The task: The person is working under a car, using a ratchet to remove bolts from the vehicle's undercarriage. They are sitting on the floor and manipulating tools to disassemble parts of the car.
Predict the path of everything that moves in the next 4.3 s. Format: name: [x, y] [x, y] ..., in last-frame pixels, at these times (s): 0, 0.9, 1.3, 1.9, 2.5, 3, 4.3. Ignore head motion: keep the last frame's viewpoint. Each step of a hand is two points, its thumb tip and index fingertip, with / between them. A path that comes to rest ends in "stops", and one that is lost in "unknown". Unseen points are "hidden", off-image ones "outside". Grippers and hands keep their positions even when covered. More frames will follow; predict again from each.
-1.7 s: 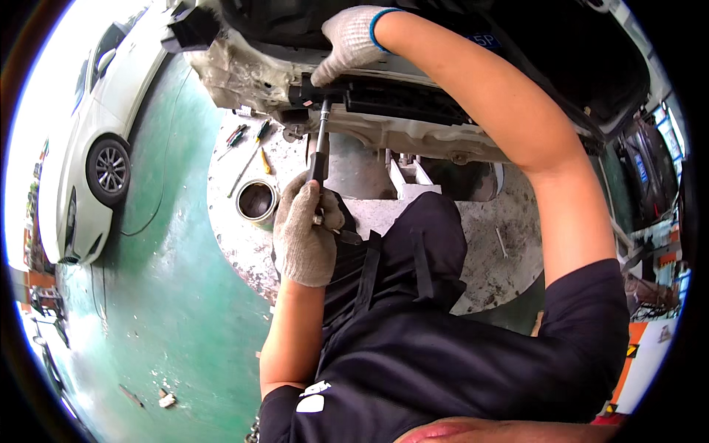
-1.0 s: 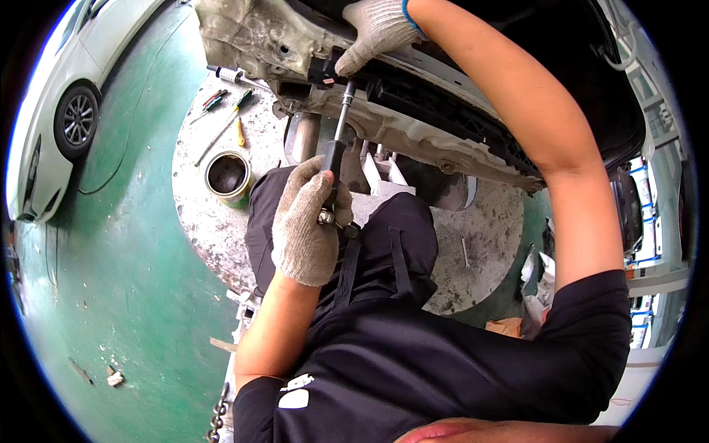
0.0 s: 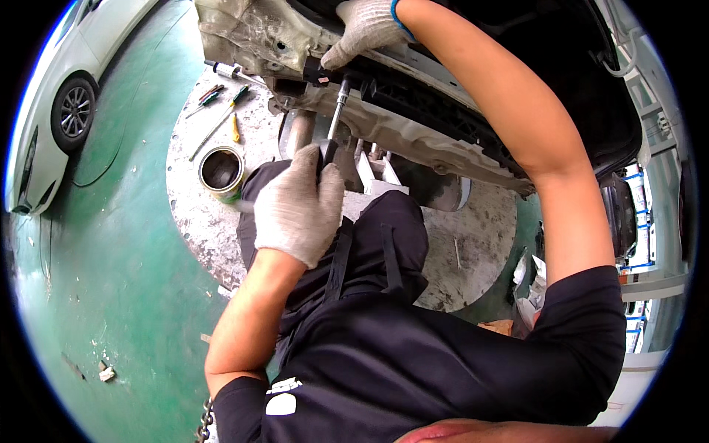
ratchet wrench with black-grip socket extension: [328, 152] [321, 164] [321, 151] [317, 160] [320, 151] [324, 148] [404, 228]
left hand: [327, 167]/[325, 158] [305, 149]/[351, 147] [328, 161]/[318, 151] [313, 148]/[338, 147] [327, 155]/[326, 154] [331, 163]/[318, 149] [386, 230]/[394, 227]
right hand: [328, 73]/[353, 40] [315, 73]/[334, 49] [316, 72]/[334, 51] [315, 72]/[324, 48] [321, 69]/[336, 41] [332, 67]/[346, 42] [403, 244]/[407, 221]

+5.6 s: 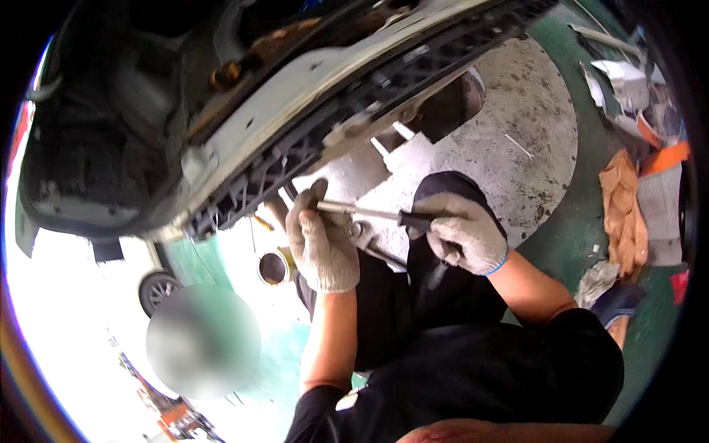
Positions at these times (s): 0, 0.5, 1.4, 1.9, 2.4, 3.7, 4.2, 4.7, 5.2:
ratchet wrench with black-grip socket extension: [415, 220] [430, 236] [400, 216] [553, 153] [564, 65] [573, 58] [590, 60] [570, 57] [580, 58]
left hand: [306, 217]/[306, 191] [328, 194]/[337, 170] [331, 179]/[337, 170] [527, 87]/[496, 67] [527, 11]/[519, 7] [570, 34]/[564, 33] [571, 34]/[570, 35] [552, 34]/[556, 39] [566, 31]/[568, 34]
right hand: [438, 225]/[417, 211] [435, 249]/[427, 230] [406, 230]/[397, 206] [559, 160]/[542, 141] [589, 65]/[574, 56] [586, 65]/[578, 72] [596, 68]/[590, 56] [585, 68]/[574, 55] [589, 65]/[573, 60]

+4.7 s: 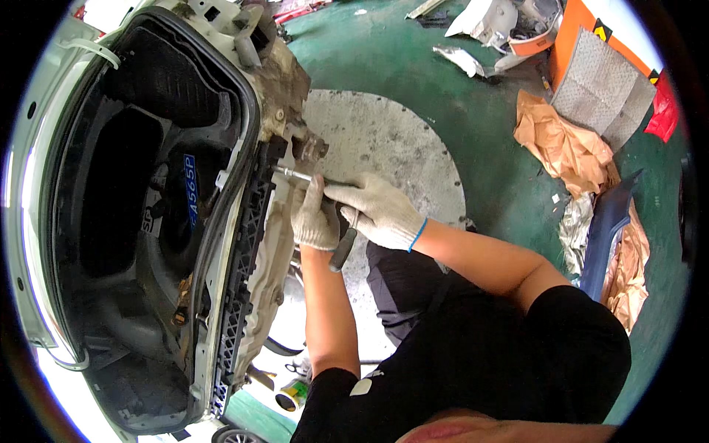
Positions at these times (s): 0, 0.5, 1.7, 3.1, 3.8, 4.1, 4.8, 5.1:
ratchet wrench with black-grip socket extension: [336, 189] [343, 182] [326, 188] [328, 203] [319, 195] [332, 201] [316, 196] [337, 182]
left hand: [310, 181]/[322, 172] [311, 176]/[320, 166] [301, 172]/[315, 163] [248, 155]/[214, 133] [262, 165]/[239, 144] [260, 167]/[236, 145] [263, 161]/[241, 141] [262, 162]/[239, 142]
right hand: [343, 204]/[336, 185] [353, 182]/[340, 189] [332, 199]/[322, 181] [331, 212]/[323, 198] [329, 224]/[307, 189] [322, 209]/[313, 195] [315, 213]/[314, 213] [332, 165]/[329, 180]

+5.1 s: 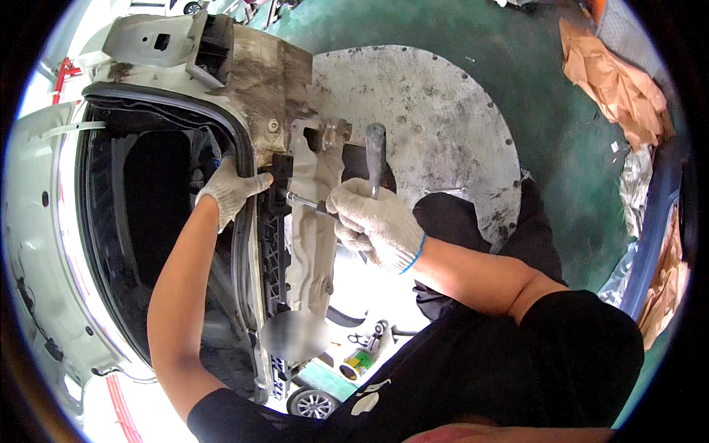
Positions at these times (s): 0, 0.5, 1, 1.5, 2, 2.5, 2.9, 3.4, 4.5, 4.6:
ratchet wrench with black-grip socket extension: [346, 208] [358, 216] [441, 137] [475, 143] [488, 157] [479, 138] [344, 43] [247, 54] stops
left hand: [272, 178]/[246, 156] [265, 182]/[242, 165] [267, 183]/[241, 183] [267, 184]/[245, 184] [113, 128]/[107, 129] [126, 44]/[155, 37] [129, 52]/[159, 34] [147, 39]/[184, 25] [159, 24]/[188, 23] [159, 26]/[187, 24]
right hand: [336, 190]/[337, 205] [366, 245]/[346, 247] [443, 158]/[419, 158] [476, 152]/[462, 149] [487, 149]/[487, 148] [474, 131]/[473, 132] [350, 45]/[328, 44] [253, 51]/[252, 58] [268, 63]/[264, 74] [269, 61]/[264, 71]

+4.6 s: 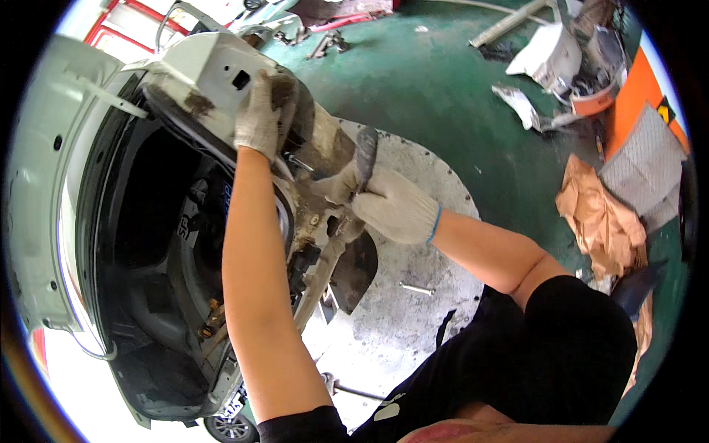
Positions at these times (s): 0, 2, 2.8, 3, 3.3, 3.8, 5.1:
ratchet wrench with black-grip socket extension: [338, 186] [329, 178] [308, 208] [310, 205] [311, 200] [316, 185] [335, 186]
left hand: [256, 71]/[277, 78] [244, 71]/[270, 78] [260, 67]/[274, 62] [255, 44]/[273, 37] [272, 64]/[270, 51] [258, 63]/[266, 54] [265, 64]/[284, 64]
right hand: [355, 204]/[344, 202] [319, 196]/[317, 181] [317, 226]/[310, 201] [319, 225]/[314, 204] [318, 226]/[312, 199] [329, 242]/[303, 225] [356, 190]/[338, 174]

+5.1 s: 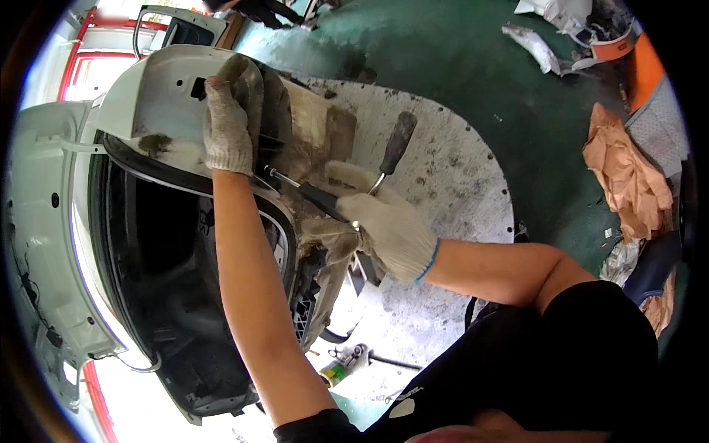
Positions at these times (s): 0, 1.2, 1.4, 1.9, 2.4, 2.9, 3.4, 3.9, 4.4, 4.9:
ratchet wrench with black-grip socket extension: [321, 200] [312, 177] [316, 207] [341, 197] [377, 196] [522, 207] [516, 198] [478, 251] [451, 392] [478, 395]
left hand: [207, 75]/[239, 59] [206, 80]/[229, 63] [201, 75]/[234, 58] [206, 75]/[234, 62] [257, 87]/[237, 83] [252, 106]/[239, 92] [275, 151]/[239, 138] [544, 377]/[546, 381] [460, 388]/[465, 373] [459, 397]/[466, 392]
right hand: [344, 204]/[324, 181] [349, 209]/[328, 198] [331, 226]/[318, 220] [332, 209]/[326, 198] [393, 223]/[387, 227] [526, 222]/[521, 224] [521, 209]/[516, 211] [487, 261]/[482, 266] [465, 392]/[458, 395] [333, 334]/[341, 333]

